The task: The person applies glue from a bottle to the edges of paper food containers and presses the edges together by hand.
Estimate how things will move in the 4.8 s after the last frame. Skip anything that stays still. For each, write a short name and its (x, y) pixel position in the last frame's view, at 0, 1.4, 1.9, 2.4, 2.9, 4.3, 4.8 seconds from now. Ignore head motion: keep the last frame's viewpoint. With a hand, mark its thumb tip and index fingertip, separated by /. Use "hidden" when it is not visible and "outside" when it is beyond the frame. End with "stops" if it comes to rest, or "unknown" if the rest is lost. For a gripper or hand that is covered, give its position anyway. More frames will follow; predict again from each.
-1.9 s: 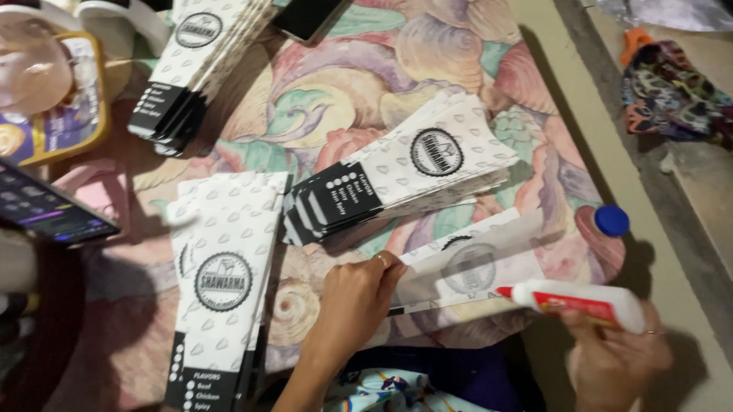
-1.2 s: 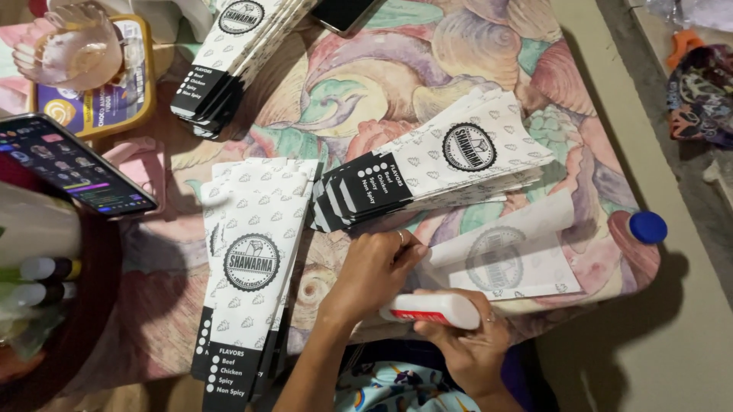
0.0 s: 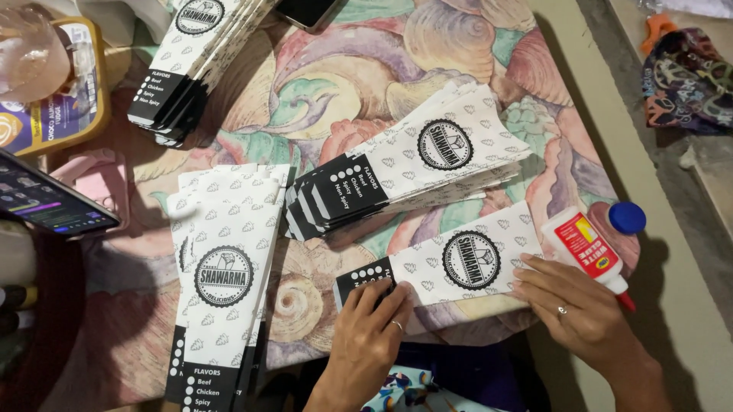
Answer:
white glue bottle with red nozzle: (588, 250) (588, 250) (588, 250) (588, 250) (588, 250) (652, 296) (591, 306)
black and white shawarma paper sleeve: (449, 264) (439, 268) (438, 272) (387, 299) (383, 300) (233, 291) (233, 291)
black and white shawarma paper sleeve: (419, 159) (419, 159) (419, 159) (419, 159) (409, 153) (449, 262) (440, 271)
left hand: (402, 306)/(408, 298) (386, 306)/(396, 287) (407, 327)/(352, 264) (412, 346)/(378, 278) (372, 322)/(375, 317) (419, 289)/(421, 280) (404, 303)/(419, 291)
right hand: (522, 297)/(514, 288) (459, 297)/(458, 225) (456, 306)/(473, 224) (412, 299)/(419, 242) (467, 174)/(441, 157) (623, 300)/(641, 295) (575, 312)/(605, 303)

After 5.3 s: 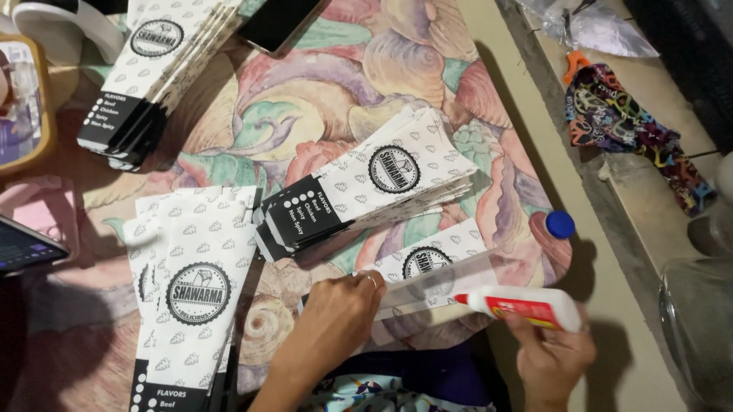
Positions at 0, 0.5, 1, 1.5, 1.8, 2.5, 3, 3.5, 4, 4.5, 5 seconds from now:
white glue bottle with red nozzle: (525, 308) (554, 307) (522, 309) (392, 334) (466, 306) (515, 266) stops
black and white shawarma paper sleeve: (410, 283) (413, 287) (413, 289) (415, 287) (409, 288) (408, 285) (405, 286) (395, 303) (195, 307) (183, 323) (183, 323)
black and white shawarma paper sleeve: (369, 183) (369, 183) (369, 183) (369, 183) (369, 183) (369, 183) (369, 183) (369, 183) (369, 183) (373, 188) (383, 280)
left hand: (377, 286)/(370, 296) (378, 281)/(370, 290) (380, 276)/(371, 277) (381, 270)/(372, 281) (380, 299)/(375, 303) (384, 332)/(393, 317) (411, 365)/(368, 311) (382, 349)/(387, 328) (153, 348)/(124, 331) (274, 308)/(258, 293) (356, 333)/(349, 312)
right hand: (513, 313)/(543, 302) (544, 309)/(575, 305) (514, 313)/(543, 303) (382, 344)/(398, 319) (461, 319)/(481, 289) (421, 348)/(416, 309) (441, 340)/(458, 285) (470, 289)/(473, 265) (406, 205)/(391, 195) (412, 217)/(397, 200) (424, 310)/(410, 303)

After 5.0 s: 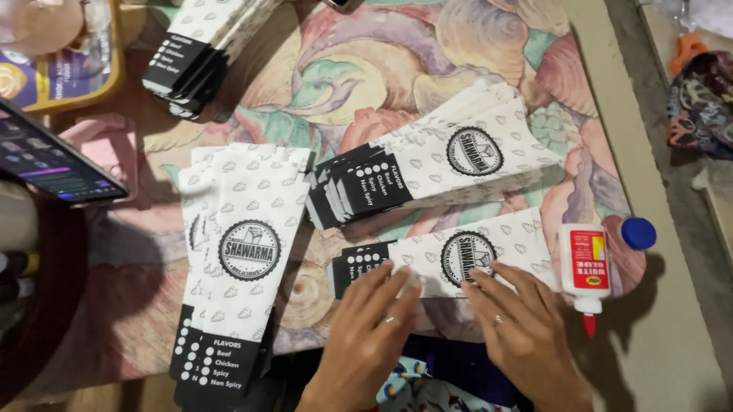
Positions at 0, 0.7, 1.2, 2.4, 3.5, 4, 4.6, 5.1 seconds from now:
white glue bottle with red nozzle: (586, 265) (686, 313) (605, 306) (495, 306) (610, 263) stops
black and white shawarma paper sleeve: (443, 261) (452, 261) (458, 272) (456, 264) (456, 268) (451, 264) (452, 290) (238, 263)
left hand: (416, 310)/(414, 287) (417, 280)/(418, 282) (413, 267)/(405, 272) (414, 254)/(402, 265) (433, 329)/(445, 289) (410, 348)/(372, 281) (416, 324)/(429, 296) (195, 314)/(171, 280)
right hand: (484, 298)/(471, 288) (654, 312)/(686, 324) (589, 305)/(613, 310) (483, 311)/(501, 299) (611, 272)/(634, 248) (492, 328)/(531, 269) (522, 333)/(555, 264) (497, 313)/(494, 293)

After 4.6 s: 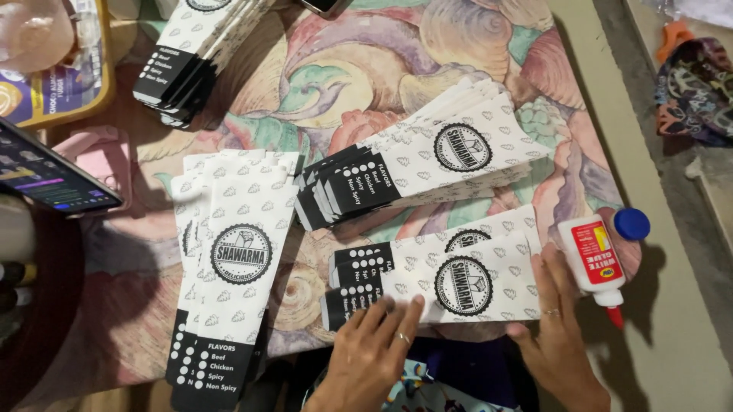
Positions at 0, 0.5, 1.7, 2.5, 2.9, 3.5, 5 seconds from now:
white glue bottle with red nozzle: (594, 257) (594, 257) (576, 309) (573, 306) (454, 314) (609, 288) (606, 278)
black and white shawarma paper sleeve: (439, 288) (226, 270) (230, 283) stops
black and white shawarma paper sleeve: (441, 241) (441, 241) (447, 283) (453, 278) (449, 264) (445, 280) (443, 292)
left hand: (405, 324)/(415, 296) (185, 322)/(160, 289) (404, 271)/(396, 279) (403, 262)/(386, 281) (400, 253)/(373, 277) (420, 320)/(415, 286) (390, 327)/(412, 302)
right hand: (509, 330)/(539, 259) (484, 310)/(480, 290) (564, 310)/(593, 329) (565, 307)/(590, 306) (443, 324)/(462, 296) (607, 287)/(658, 268) (522, 332)/(565, 276)

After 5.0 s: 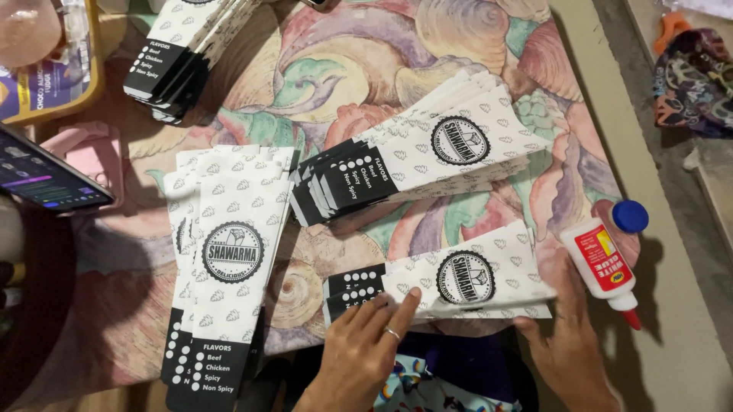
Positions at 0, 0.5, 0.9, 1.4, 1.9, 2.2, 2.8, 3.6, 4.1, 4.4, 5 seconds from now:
white glue bottle with red nozzle: (601, 262) (601, 262) (597, 269) (651, 336) (568, 313) (645, 318) (660, 322) (443, 330) (607, 304) (605, 272) (595, 273)
black and white shawarma paper sleeve: (441, 282) (229, 268) (214, 294) stops
black and white shawarma paper sleeve: (458, 311) (458, 311) (458, 311) (450, 269) (454, 265) (454, 266) (456, 269) (456, 275) stops
left hand: (389, 317)/(410, 291) (190, 328)/(163, 307) (308, 316)/(309, 296) (394, 299)/(409, 282) (401, 274)/(390, 281) (397, 274)/(392, 276) (397, 271)/(390, 276) (395, 262)/(385, 281) (427, 331)/(420, 289) (398, 316)/(428, 298) (396, 340)/(409, 301)
right hand: (520, 321)/(562, 265) (484, 305)/(478, 291) (577, 289)/(613, 257) (624, 335)/(627, 313) (555, 314)/(584, 317) (629, 311)/(657, 358) (640, 314)/(678, 341) (417, 341)/(440, 311) (598, 295)/(635, 298) (608, 273)/(633, 242) (508, 329)/(509, 301)

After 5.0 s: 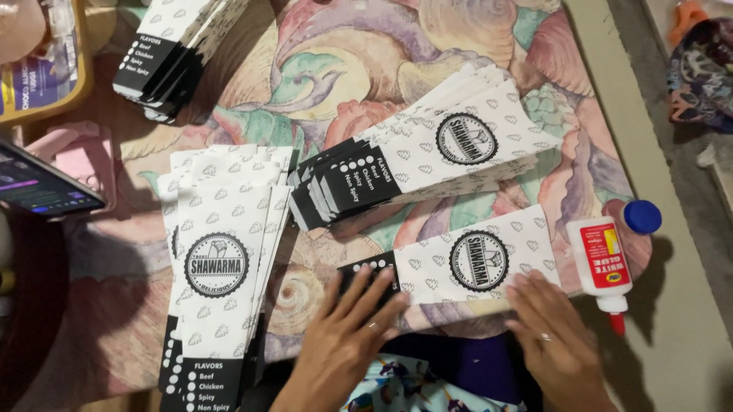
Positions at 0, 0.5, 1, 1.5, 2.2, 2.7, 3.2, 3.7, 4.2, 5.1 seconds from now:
white glue bottle with red nozzle: (602, 261) (602, 261) (602, 261) (602, 261) (602, 261) (604, 262) (605, 309) (645, 306) (656, 308) (418, 331)
black and white shawarma paper sleeve: (454, 265) (445, 271) (449, 289) (308, 263) (196, 288) stops
black and white shawarma paper sleeve: (439, 151) (439, 151) (439, 151) (439, 151) (445, 262) (445, 262) (452, 269) (456, 267) (457, 266) (450, 262)
left hand: (396, 331)/(408, 291) (422, 325)/(425, 301) (433, 333)/(426, 328) (264, 317)/(253, 306) (364, 307)/(374, 299) (408, 295)/(413, 285) (391, 268)/(390, 273) (388, 271)/(388, 273) (389, 270)/(390, 272) (391, 265)/(389, 268)
right hand: (508, 319)/(509, 291) (519, 304)/(519, 300) (537, 316)/(539, 314) (528, 215)/(529, 206) (475, 280)/(467, 273) (585, 289)/(613, 222) (596, 313)/(607, 319) (634, 307)/(625, 314) (631, 299)/(647, 334) (401, 334)/(415, 304)

